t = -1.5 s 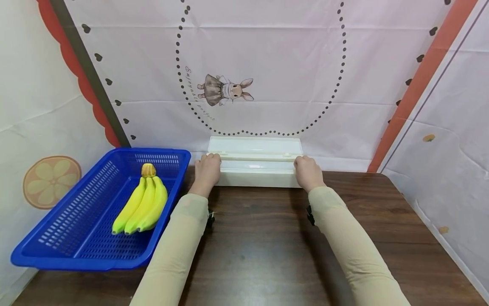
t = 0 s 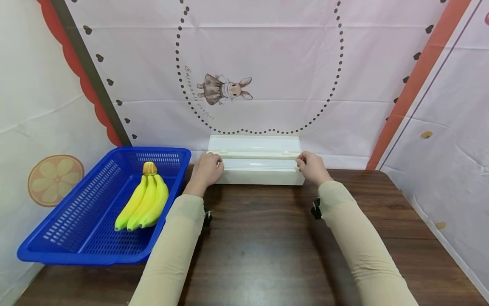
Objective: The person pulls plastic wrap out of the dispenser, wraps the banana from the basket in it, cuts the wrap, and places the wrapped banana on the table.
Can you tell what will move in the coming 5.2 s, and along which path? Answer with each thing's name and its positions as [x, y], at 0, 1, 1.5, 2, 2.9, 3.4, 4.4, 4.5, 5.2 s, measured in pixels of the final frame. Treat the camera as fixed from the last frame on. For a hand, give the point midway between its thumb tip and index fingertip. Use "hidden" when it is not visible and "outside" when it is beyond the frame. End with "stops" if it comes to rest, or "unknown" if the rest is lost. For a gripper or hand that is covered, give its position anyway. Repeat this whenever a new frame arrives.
bunch of yellow bananas: [146, 200] [146, 200] [146, 200] [146, 200] [146, 200] [146, 200] [131, 200] [129, 204] [129, 204]
left hand: [218, 161] [216, 161] [215, 161] [215, 161] [215, 157] [214, 155] stops
right hand: [295, 161] [298, 161] [299, 160] [300, 159] [300, 157] stops

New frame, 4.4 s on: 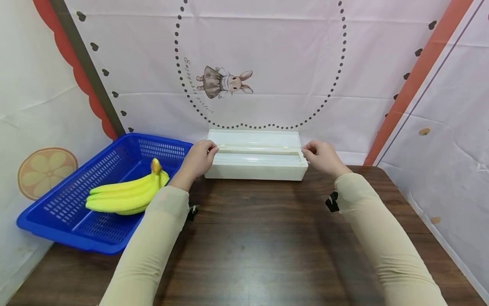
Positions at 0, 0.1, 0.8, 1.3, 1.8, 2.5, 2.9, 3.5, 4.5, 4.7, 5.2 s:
left hand: [214, 149] [214, 149] [214, 147] [214, 144] [214, 143] [213, 142] [213, 142] [213, 140] [213, 137] stops
right hand: [301, 151] [301, 151] [303, 149] [304, 148] [305, 146] [305, 146] [306, 145] [307, 144] [309, 142] stops

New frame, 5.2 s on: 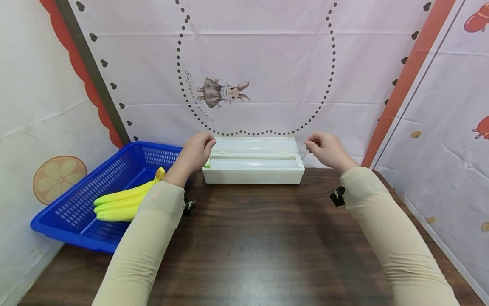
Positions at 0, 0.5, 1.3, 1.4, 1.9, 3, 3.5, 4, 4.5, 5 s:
clear plastic wrap: [259, 151] [259, 151] [259, 151] [259, 151] [258, 152] [258, 160] [258, 164] [257, 168] [258, 172] [257, 177]
left hand: [212, 142] [211, 142] [210, 143] [210, 143] [210, 143] [208, 152] [207, 158] [206, 171] [205, 180] [206, 191]
right hand: [304, 144] [304, 142] [304, 141] [304, 141] [305, 143] [308, 153] [309, 159] [311, 169] [312, 178] [311, 190]

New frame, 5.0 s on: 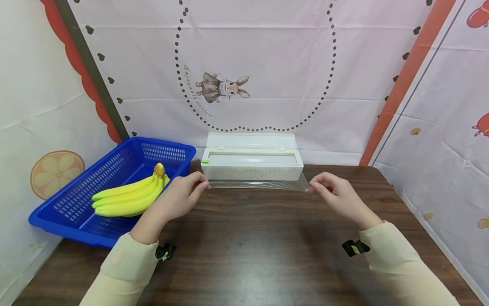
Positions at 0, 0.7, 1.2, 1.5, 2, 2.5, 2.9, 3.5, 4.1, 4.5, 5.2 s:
clear plastic wrap: [256, 173] [255, 181] [254, 186] [254, 188] [254, 192] [253, 193] [253, 195] [253, 198] [253, 200] [252, 202] [253, 204]
left hand: [204, 187] [206, 198] [206, 208] [206, 212] [207, 218] [207, 222] [208, 227] [208, 233] [208, 237] [208, 240] [207, 244]
right hand: [310, 186] [307, 198] [304, 208] [303, 213] [300, 221] [298, 226] [299, 229] [299, 234] [299, 238] [299, 241] [300, 245]

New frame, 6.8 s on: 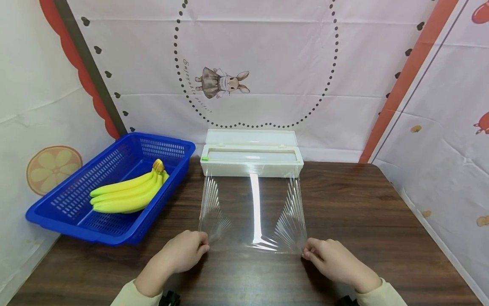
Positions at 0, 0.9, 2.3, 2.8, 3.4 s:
clear plastic wrap: [253, 207] [252, 211] [253, 214] stops
left hand: [203, 253] [202, 262] [201, 269] [204, 269] [205, 267]
right hand: [302, 257] [304, 267] [308, 273] [303, 271] [302, 264]

